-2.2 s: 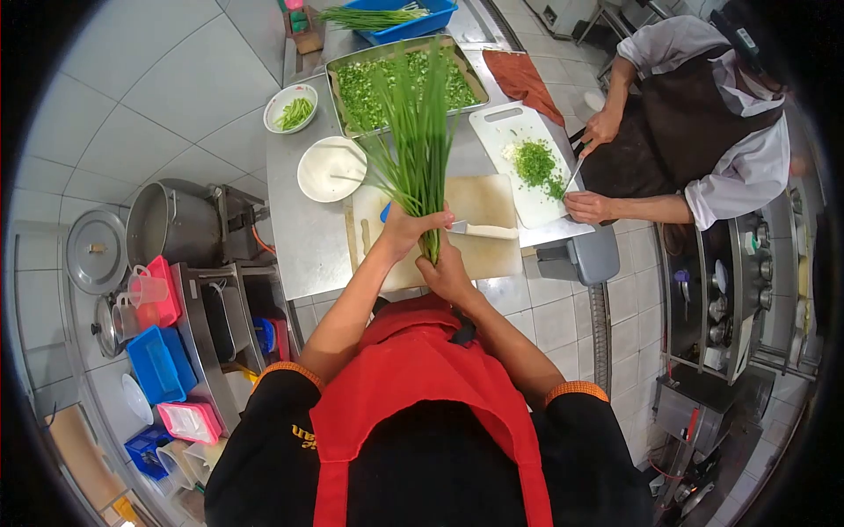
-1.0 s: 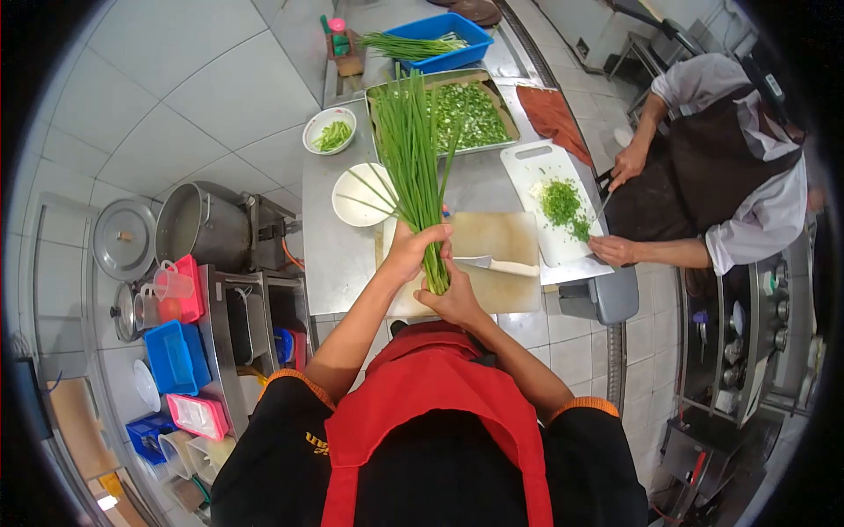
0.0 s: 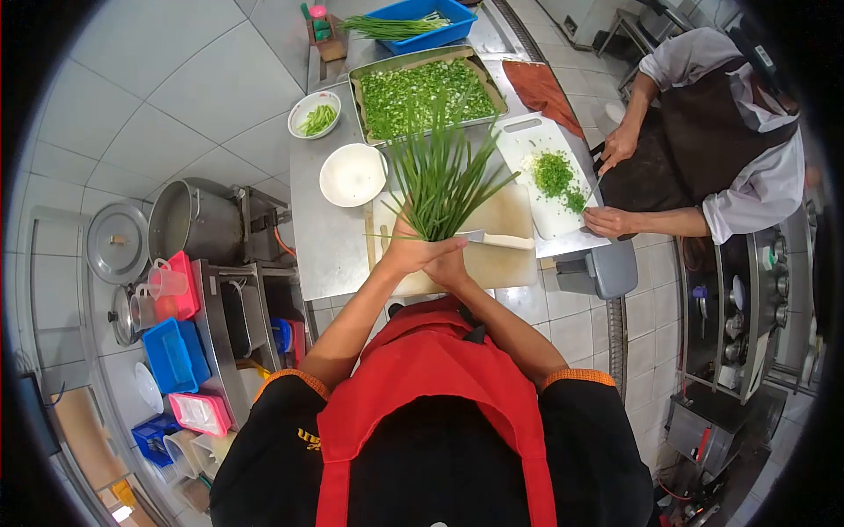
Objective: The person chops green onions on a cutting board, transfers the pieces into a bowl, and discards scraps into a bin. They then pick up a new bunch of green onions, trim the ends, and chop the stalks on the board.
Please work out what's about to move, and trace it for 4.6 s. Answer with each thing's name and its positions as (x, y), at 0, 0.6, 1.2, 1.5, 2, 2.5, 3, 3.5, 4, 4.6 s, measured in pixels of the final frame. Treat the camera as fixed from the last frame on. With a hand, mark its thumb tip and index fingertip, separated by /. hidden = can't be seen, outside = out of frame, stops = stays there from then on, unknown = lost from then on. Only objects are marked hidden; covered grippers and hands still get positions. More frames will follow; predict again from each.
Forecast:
bunch of green onions: (435, 204) (355, 177) (345, 236) (377, 263) (394, 256) (392, 255) (388, 257) (388, 256) (394, 252) (402, 250)
white-handled knife: (487, 238) (487, 238) (487, 238) (487, 238) (487, 238) (487, 238) (487, 238) (479, 226) (486, 226) (523, 207)
left hand: (458, 238)/(449, 209) (359, 157)/(359, 133) (304, 211)/(298, 191) (299, 239)/(280, 240) (446, 277)/(446, 245) (448, 273)/(444, 248) (442, 271)/(443, 262) (443, 273)/(442, 263) (453, 267)/(448, 227) (461, 253)/(458, 234)
right hand: (411, 252)/(418, 229) (438, 196)/(391, 237) (433, 268)/(434, 257) (451, 275)/(454, 265) (478, 264)/(477, 231) (470, 262)/(471, 258) (450, 246)/(456, 236) (458, 244)/(459, 236) (496, 247)/(493, 232) (489, 244)/(490, 234)

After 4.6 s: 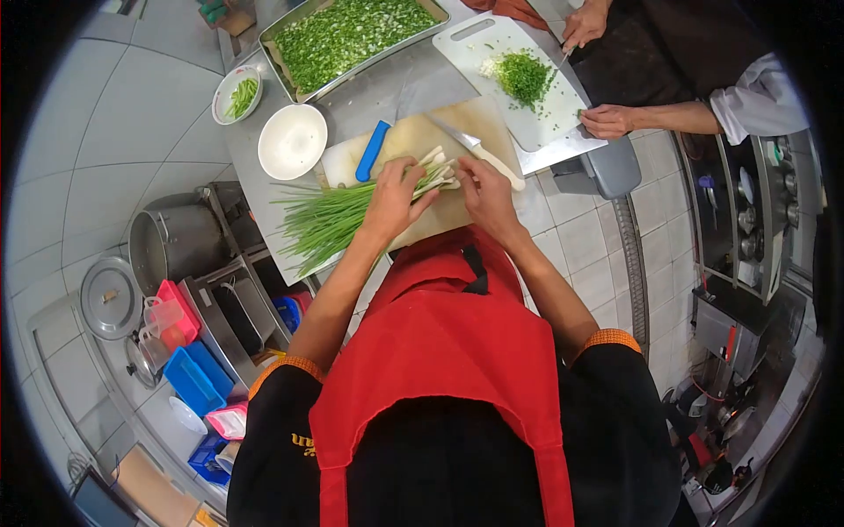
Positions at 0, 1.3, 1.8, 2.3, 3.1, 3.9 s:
left hand: (433, 191)/(423, 171) (424, 204)/(425, 192) (337, 151)/(334, 135) (367, 224)/(347, 200) (423, 204)/(417, 194) (402, 182)/(396, 176)
right hand: (462, 174)/(461, 162) (470, 152)/(466, 146) (486, 114)/(482, 102) (437, 160)/(434, 153) (448, 167)/(453, 168) (470, 197)/(459, 163)

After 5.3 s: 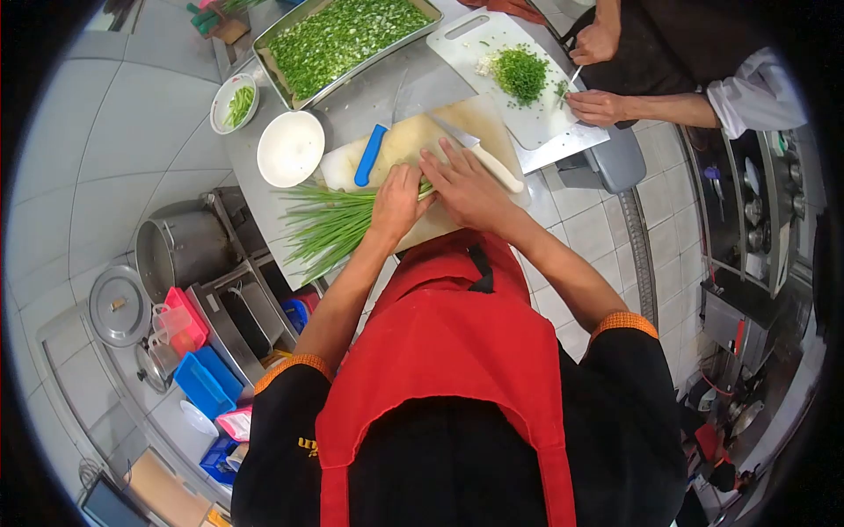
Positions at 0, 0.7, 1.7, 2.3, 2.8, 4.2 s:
bunch of green onions: (367, 211) (347, 222) (354, 222) (350, 222) (356, 215) (374, 193)
white-handled knife: (476, 149) (476, 149) (476, 149) (476, 149) (476, 149) (477, 173)
left hand: (433, 195)/(423, 170) (375, 221)/(379, 189) (377, 229)/(383, 207) (412, 217)/(397, 181) (423, 204)/(410, 171) (443, 192)/(445, 180)
right hand: (447, 190)/(428, 160) (445, 190)/(428, 166) (431, 208)/(413, 177) (434, 200)/(418, 177) (441, 195)/(431, 165) (485, 203)/(486, 177)

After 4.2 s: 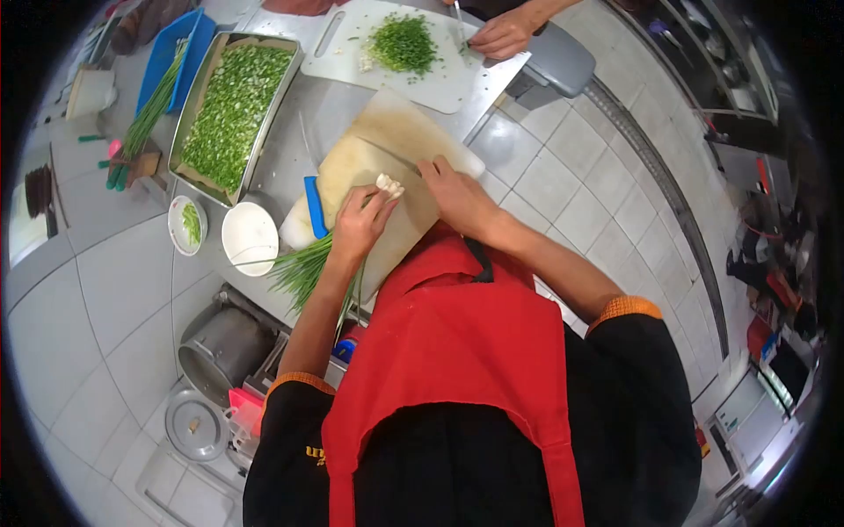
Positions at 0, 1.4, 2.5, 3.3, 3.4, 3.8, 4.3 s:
white-handled knife: (415, 167) (389, 169) (416, 198) (435, 217) (429, 214) (414, 203) (464, 235)
right hand: (438, 193)/(424, 169) (383, 189)/(395, 175) (431, 215)/(435, 209) (449, 235)/(456, 231) (445, 233)/(451, 229) (429, 217)/(433, 212) (473, 248)/(478, 245)

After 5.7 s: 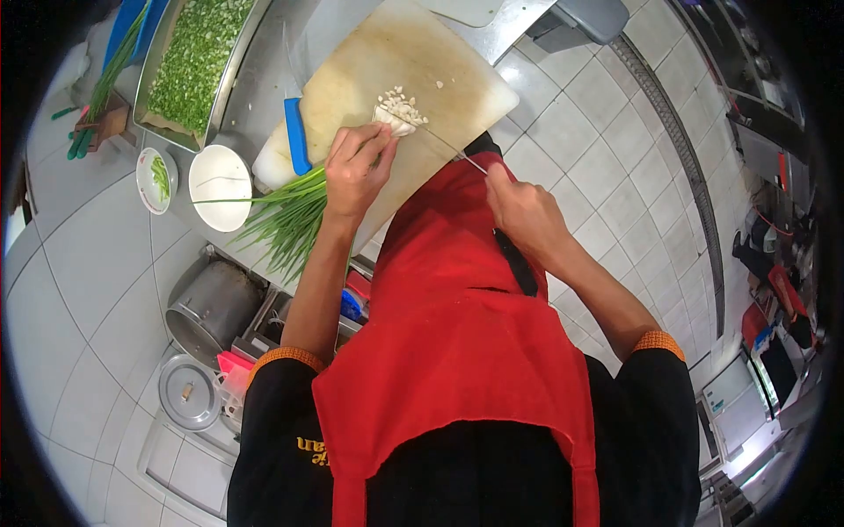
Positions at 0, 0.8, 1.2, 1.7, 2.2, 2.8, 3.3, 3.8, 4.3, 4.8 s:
bunch of green onions: (320, 187) (319, 186) (319, 185) (318, 187) (319, 187) (318, 186) (318, 185) (317, 187) (318, 189) (304, 205)
white-handled knife: (481, 170) (443, 143) (438, 146) (453, 159) (426, 137) (488, 181) (455, 158) (434, 143) (456, 164) (470, 172)
left hand: (391, 140)/(388, 131) (392, 139)/(390, 133) (392, 140)/(390, 131) (392, 140)/(390, 132) (391, 140)/(389, 134) (391, 139)/(388, 133) (390, 140)/(388, 136) (391, 138)/(390, 135) (391, 138)/(388, 135) (373, 153)/(369, 144)
right hand: (492, 190)/(499, 186) (460, 163)/(466, 162) (456, 165)/(461, 159) (470, 180)/(479, 179) (442, 158)/(450, 153) (496, 199)/(505, 194) (468, 177)/(479, 173) (447, 163)/(455, 159) (467, 184)/(476, 179) (472, 186)/(483, 182)

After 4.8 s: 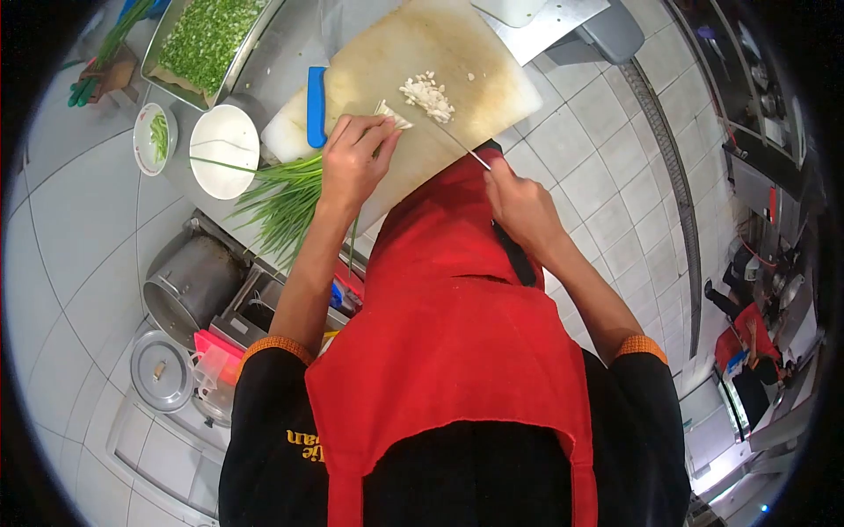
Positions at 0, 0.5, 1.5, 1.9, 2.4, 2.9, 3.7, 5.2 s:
white-handled knife: (487, 166) (479, 140) (507, 126) (494, 148) (468, 151) (451, 143) (440, 139) (464, 164)
left hand: (394, 133)/(393, 123) (395, 133)/(391, 125) (408, 114)/(394, 103) (419, 125)/(409, 114) (407, 131)/(394, 121) (392, 131)/(387, 126) (398, 135)/(397, 127) (398, 127)/(395, 126)
right hand: (487, 179)/(499, 177) (481, 150)/(490, 149) (498, 137)/(507, 144) (491, 160)/(502, 165) (466, 162)/(480, 164) (452, 154)/(466, 157) (444, 152)/(456, 153) (471, 183)/(479, 179)

